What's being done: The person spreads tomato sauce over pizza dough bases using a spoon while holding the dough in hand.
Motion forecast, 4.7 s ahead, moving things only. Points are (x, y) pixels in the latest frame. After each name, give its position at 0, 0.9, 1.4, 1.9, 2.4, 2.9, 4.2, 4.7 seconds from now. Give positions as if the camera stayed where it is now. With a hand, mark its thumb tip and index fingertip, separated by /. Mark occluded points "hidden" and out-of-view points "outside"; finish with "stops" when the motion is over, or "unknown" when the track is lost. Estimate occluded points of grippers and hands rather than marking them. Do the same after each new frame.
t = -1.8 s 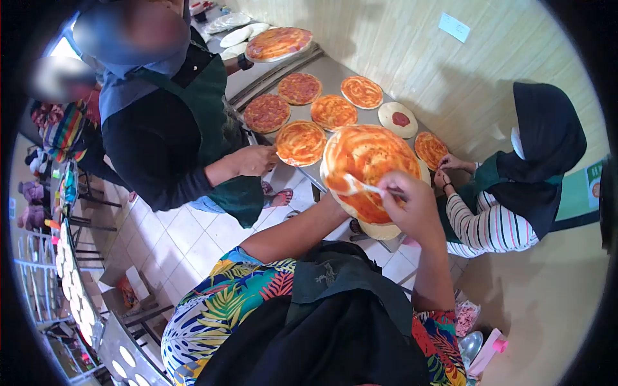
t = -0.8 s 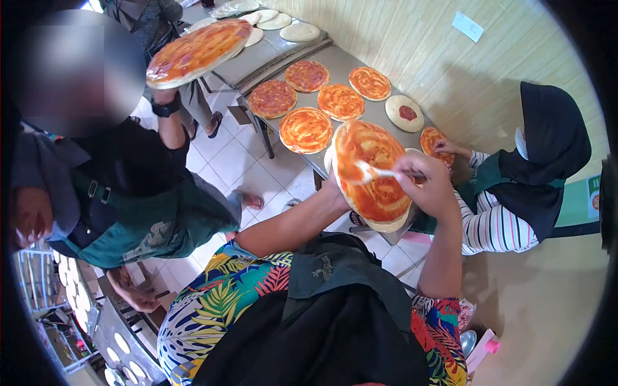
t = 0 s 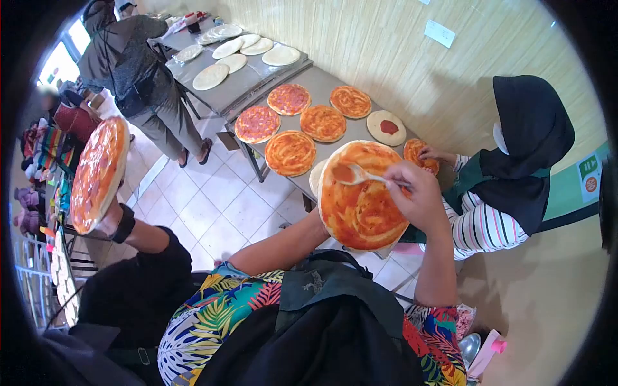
pizza base fully coated in sauce: (365, 195) (376, 195) (379, 187) (371, 167) (361, 147) (352, 129) (326, 105) (335, 119)
metal spoon: (370, 178) (383, 162) (398, 157) (382, 106) (399, 93) (382, 112) (349, 143) (377, 136)
left hand: (346, 170)/(371, 170) (365, 174)/(388, 171) (369, 169)/(390, 166) unknown
right hand: (394, 180)/(394, 174) (399, 180)/(398, 173) (414, 166)/(417, 161) (400, 120)/(403, 117) (409, 103)/(412, 101) (384, 125)/(387, 120) (353, 156)/(356, 152) (381, 149)/(386, 147)

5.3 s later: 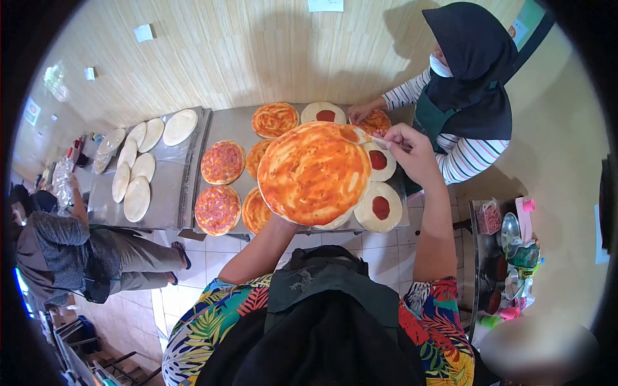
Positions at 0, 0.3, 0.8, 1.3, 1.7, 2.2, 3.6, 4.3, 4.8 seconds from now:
pizza base fully coated in sauce: (314, 174) (301, 167) (297, 167) (297, 160) (295, 160) (292, 160) (312, 172) (323, 185) (334, 192)
metal spoon: (372, 139) (371, 165) (351, 196) (344, 196) (363, 160) (343, 181) (383, 164) (316, 181) (336, 177)
left hand: (298, 152)/(330, 141) (281, 152)/(307, 138) (270, 157)/(291, 140) (283, 142)/(305, 129) (274, 142)/(302, 127) (266, 145)/(299, 128) (290, 160)/(320, 146) (307, 168)/(332, 159) (312, 170)/(340, 163)
right hand: (390, 147)/(391, 143) (385, 173)/(387, 169) (365, 207)/(366, 203) (363, 201)/(361, 198) (386, 169)/(383, 167) (365, 185)/(360, 179) (401, 167)/(399, 162) (338, 184)/(340, 179) (357, 181)/(357, 175)

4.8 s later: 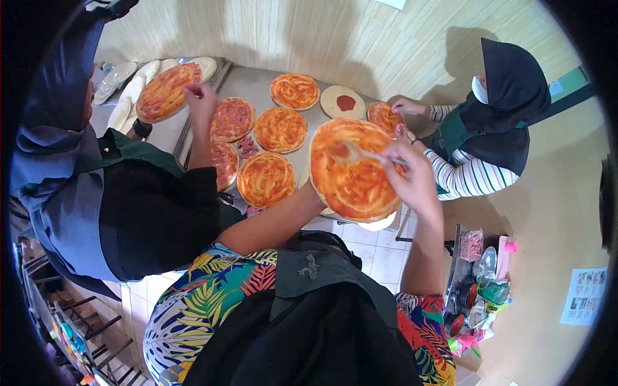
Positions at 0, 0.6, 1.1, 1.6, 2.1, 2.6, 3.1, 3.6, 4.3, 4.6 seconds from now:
pizza base fully coated in sauce: (355, 170) (361, 175) (356, 174) (350, 178) (327, 156) (341, 136) (336, 136) stops
pizza base with red sauce dollop: (305, 179) (305, 179) (305, 179) (305, 179) (305, 179) (305, 179) (305, 179) (305, 179) (339, 162) (341, 160)
metal spoon: (366, 154) (362, 159) (398, 159) (385, 178) (390, 199) (397, 189) (387, 181) (383, 176) (383, 185) (373, 190)
left hand: (339, 142)/(369, 144) (344, 146)/(374, 148) (337, 145)/(369, 145) (333, 154)/(360, 153) (308, 143)/(329, 143) (317, 123)/(336, 126) (303, 121)/(309, 135) (290, 186)/(302, 195) (306, 178)/(321, 177) (313, 179)/(329, 175)
right hand: (385, 164)/(388, 158) (380, 165)/(382, 161) (403, 169)/(407, 166) (399, 188)/(402, 185) (398, 210)/(400, 208) (406, 198)/(407, 196) (397, 188)/(398, 187) (394, 183)/(395, 182) (393, 190)/(395, 188) (384, 194)/(385, 192)

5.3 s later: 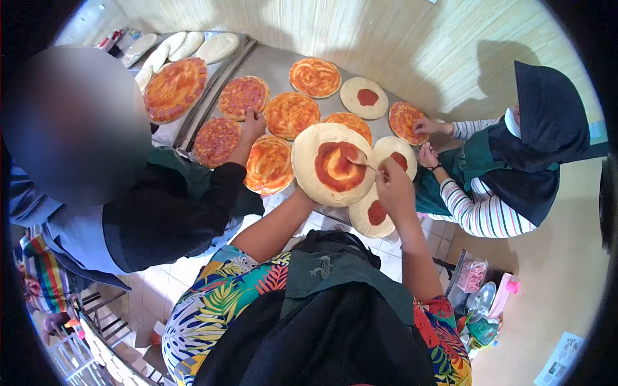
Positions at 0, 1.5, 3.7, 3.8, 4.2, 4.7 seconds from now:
pizza base with red sauce dollop: (334, 165) (344, 162) hidden (336, 141) (328, 135) (323, 134)
metal spoon: (365, 163) (356, 134) (342, 146) (354, 127) (339, 106) (376, 98)
left hand: (321, 148)/(341, 145) (323, 133)/(352, 128) unknown
right hand: (377, 175)/(380, 172) (375, 149)/(375, 146) (371, 142)/(371, 137) (376, 135)/(376, 130) (363, 122)/(364, 116) (392, 115)/(393, 112)

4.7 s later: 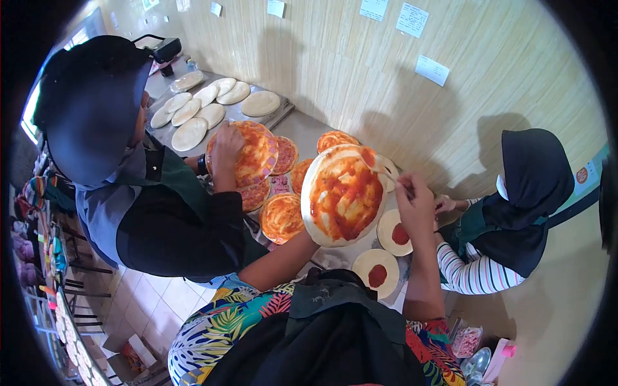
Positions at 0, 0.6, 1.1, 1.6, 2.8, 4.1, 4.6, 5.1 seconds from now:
pizza base with red sauce dollop: (343, 195) (339, 194) (346, 200) (343, 199) (334, 186) (349, 199) (347, 208) (355, 223)
metal spoon: (385, 171) (395, 216) (411, 196) (401, 188) (348, 207) (353, 196) (357, 222) (361, 211)
right hand: (396, 184)/(397, 181) (411, 217)/(412, 214) (424, 203)/(425, 198) (418, 197)/(419, 194) (364, 211)/(366, 206) (370, 196)/(372, 194) (374, 224)/(374, 218) (377, 220)/(379, 216)

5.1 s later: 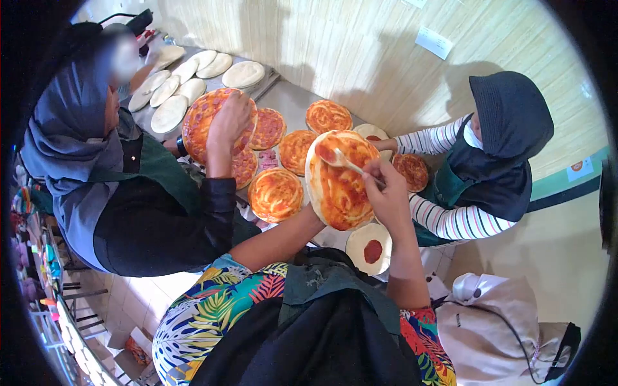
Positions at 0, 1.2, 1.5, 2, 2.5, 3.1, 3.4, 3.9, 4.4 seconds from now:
pizza base with red sauce dollop: (344, 179) (351, 174) (354, 173) (352, 170) (357, 173) (362, 179) (361, 177) (360, 175) (350, 166)
metal spoon: (350, 165) (365, 192) (385, 187) (383, 205) (416, 188) (434, 190) (430, 178) (436, 157) (390, 187)
left hand: (339, 158)/(366, 155) (341, 157)/(367, 152) (347, 153)/(375, 151) (350, 152)/(378, 148) (349, 155)/(379, 155) (343, 162)/(375, 162) unknown
right hand: (367, 174)/(368, 170) (381, 206)/(382, 200) (400, 202)/(402, 196) (398, 218)/(400, 213) (426, 205)/(429, 199) (454, 198)/(454, 192) (448, 184)/(448, 175) (453, 165)/(453, 159) (413, 191)/(412, 187)

